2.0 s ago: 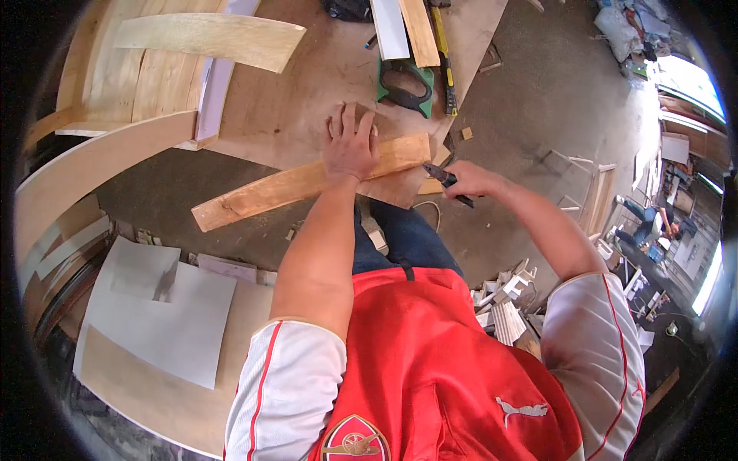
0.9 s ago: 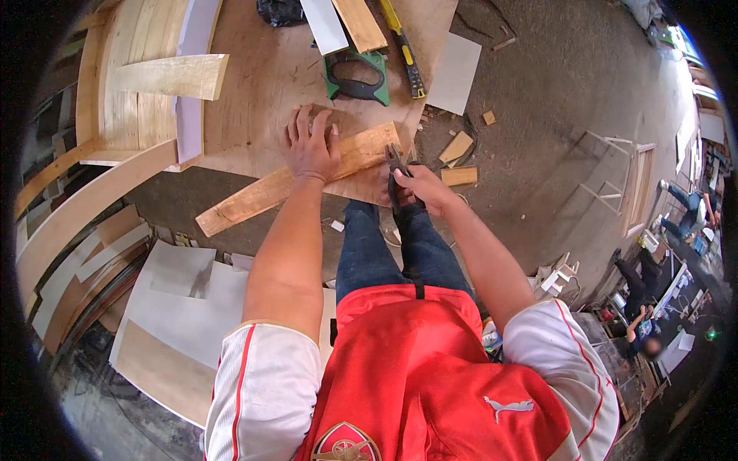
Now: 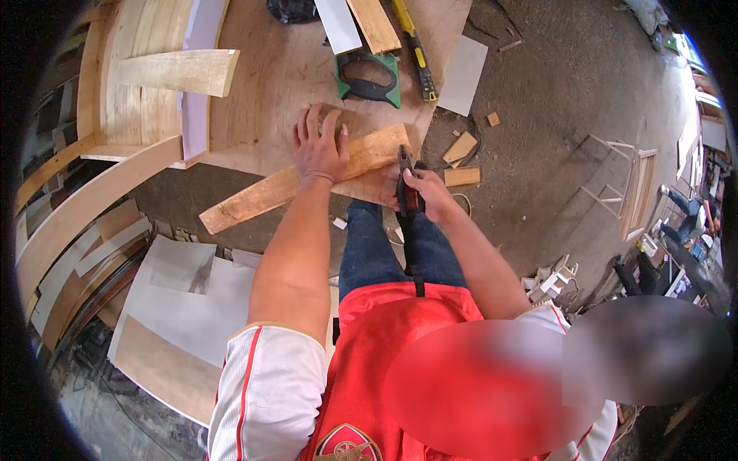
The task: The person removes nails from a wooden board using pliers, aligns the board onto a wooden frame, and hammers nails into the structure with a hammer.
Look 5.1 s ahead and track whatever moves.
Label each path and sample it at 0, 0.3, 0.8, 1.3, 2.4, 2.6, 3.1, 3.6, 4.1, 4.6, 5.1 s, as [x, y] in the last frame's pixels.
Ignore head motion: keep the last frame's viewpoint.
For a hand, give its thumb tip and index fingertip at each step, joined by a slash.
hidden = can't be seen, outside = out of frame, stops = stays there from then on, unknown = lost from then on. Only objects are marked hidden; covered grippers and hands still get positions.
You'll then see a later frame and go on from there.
narrow wooden board: [293, 183] [292, 182] [291, 182] [288, 185] [273, 192] [273, 204] [300, 220] [318, 199] [314, 176] [311, 172] [290, 196]
black-handled pliers: [406, 172] [407, 172] [407, 172] [338, 107] [371, 150] [395, 169] [450, 203] [403, 179] [370, 150] [372, 142] [380, 145]
left hand: [343, 131]/[337, 113] [343, 131]/[337, 113] [342, 129]/[337, 112] [344, 131]/[335, 110] [228, 218]/[244, 207] [217, 221]/[232, 203] [253, 174]/[248, 165] [314, 179]/[305, 167] [314, 161]/[314, 147] [305, 164]/[284, 146] [291, 209]/[273, 200]
right hand: [404, 171]/[392, 180] [398, 175]/[396, 183] [396, 181]/[398, 188] [315, 107]/[326, 118] [367, 162]/[366, 140] [389, 182]/[398, 166] [440, 215]/[447, 203] [382, 196]/[402, 175] [348, 159]/[384, 140] [348, 157]/[384, 134] [355, 155]/[386, 131]

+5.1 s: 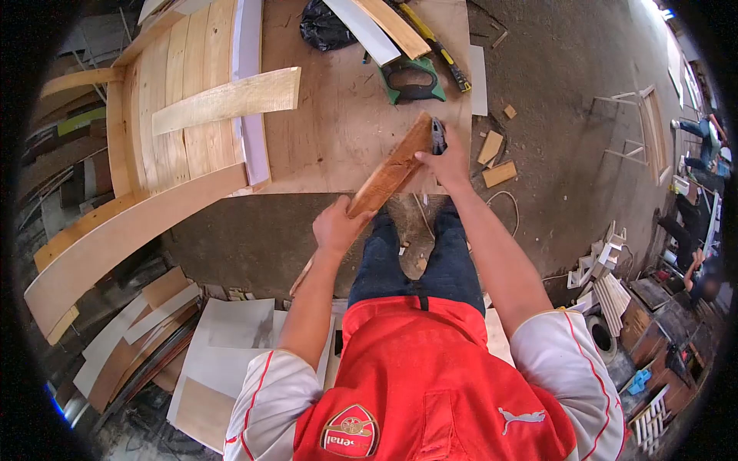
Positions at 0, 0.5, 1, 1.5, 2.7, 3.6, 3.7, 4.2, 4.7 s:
narrow wooden board: [367, 201] [376, 209] [383, 212] [382, 215] [371, 176] [361, 174] [362, 174] [360, 172] [350, 175]
black-handled pliers: [438, 136] [451, 175] [451, 190] [454, 190] [424, 152] [470, 155] stops
left hand: [369, 214]/[349, 210] [369, 220]/[366, 216] [373, 228]/[396, 204] [374, 231]/[401, 206] [376, 173]/[351, 158] [401, 105]/[372, 100] stops
right hand: [419, 150]/[440, 123] [443, 164]/[447, 164] [445, 173]/[450, 169] [444, 174]/[452, 171] [416, 161]/[425, 167] [469, 162]/[468, 167] [468, 164]/[469, 170] [461, 152]/[469, 162] [458, 155]/[467, 160]

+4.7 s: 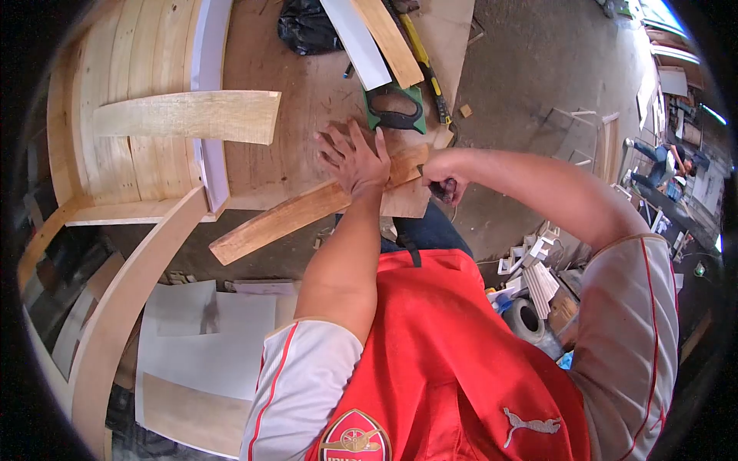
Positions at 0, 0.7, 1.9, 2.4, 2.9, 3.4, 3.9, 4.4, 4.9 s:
narrow wooden board: [318, 203] [332, 199] [336, 199] [337, 198] [338, 197] [337, 197] [330, 199] [337, 197] [337, 197]
black-handled pliers: [435, 186] [444, 183] [422, 183] [419, 181] [424, 182] [429, 183] [389, 148] [428, 182] [424, 181]
right hand: [424, 187]/[433, 194] [443, 192]/[436, 192] [423, 183]/[417, 190] [418, 180]/[412, 189] [415, 185]/[413, 190] [419, 180]/[420, 189] [376, 147]/[380, 159] [421, 179]/[420, 196] [420, 183]/[420, 192]

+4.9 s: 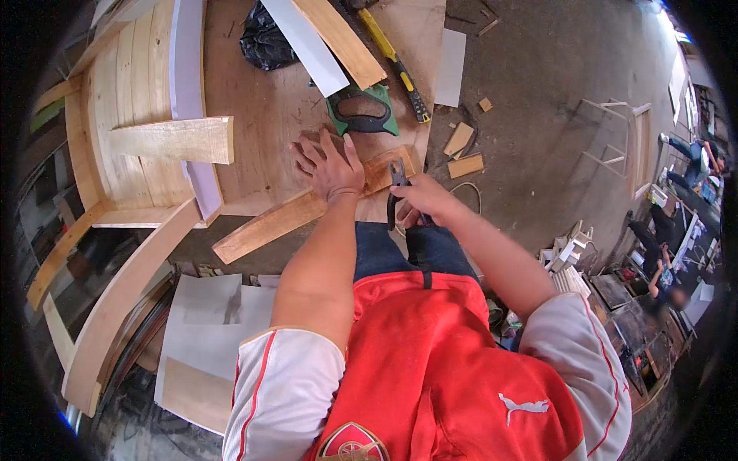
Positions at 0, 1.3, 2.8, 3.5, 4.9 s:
right hand: [392, 189]/[396, 199] [395, 187]/[402, 190] [385, 188]/[387, 196] [397, 175]/[380, 190] [380, 165]/[372, 188]

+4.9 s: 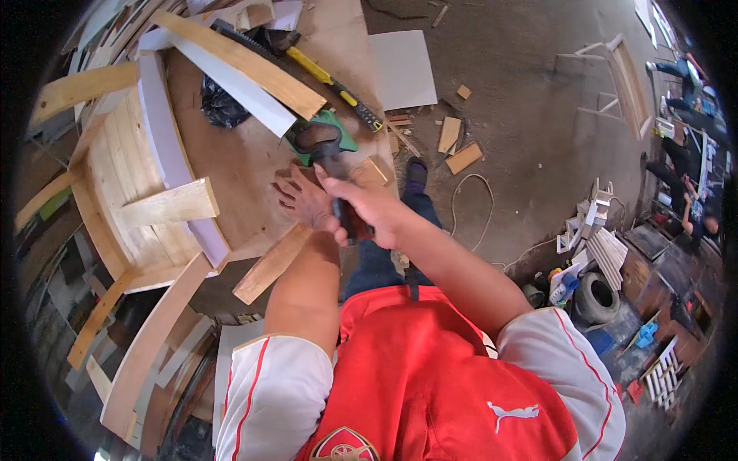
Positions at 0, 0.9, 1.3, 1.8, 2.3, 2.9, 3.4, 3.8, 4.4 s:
black-handled pliers: [340, 194] [376, 196] [378, 190] [374, 185] [370, 177] [381, 187] [367, 189] stops
right hand: [327, 184]/[329, 206] [367, 197]/[376, 206] [373, 197]/[384, 197] [367, 187]/[379, 195] [355, 192]/[365, 187] [381, 202]/[386, 198] [360, 193]/[366, 202] [362, 187]/[362, 200] [362, 185]/[359, 195]

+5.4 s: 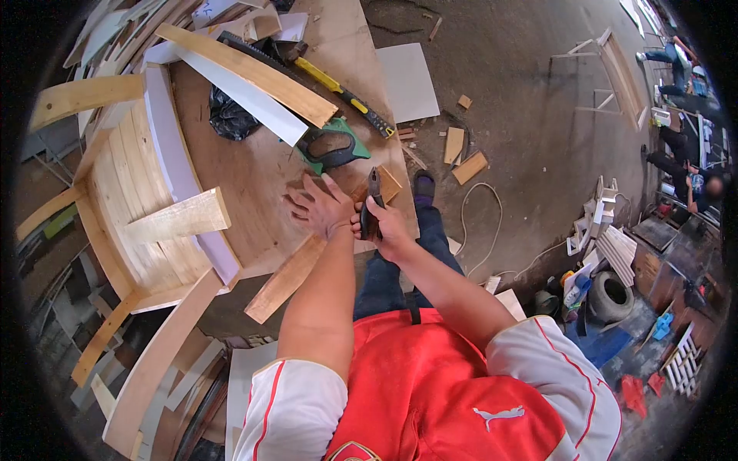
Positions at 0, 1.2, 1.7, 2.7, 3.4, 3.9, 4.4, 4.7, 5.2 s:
narrow wooden board: [314, 247] [301, 258] stops
black-handled pliers: [372, 199] [355, 198] [357, 195] [375, 188] [370, 207] [367, 200] stops
left hand: [328, 178]/[302, 174] [321, 204]/[303, 186] stops
right hand: [371, 197]/[358, 207] [352, 188]/[343, 192] [349, 188]/[344, 195] [368, 189]/[354, 197] [374, 204]/[355, 205] [370, 196]/[352, 202] [357, 193]/[351, 202] [357, 189]/[352, 198] [364, 186]/[353, 198]

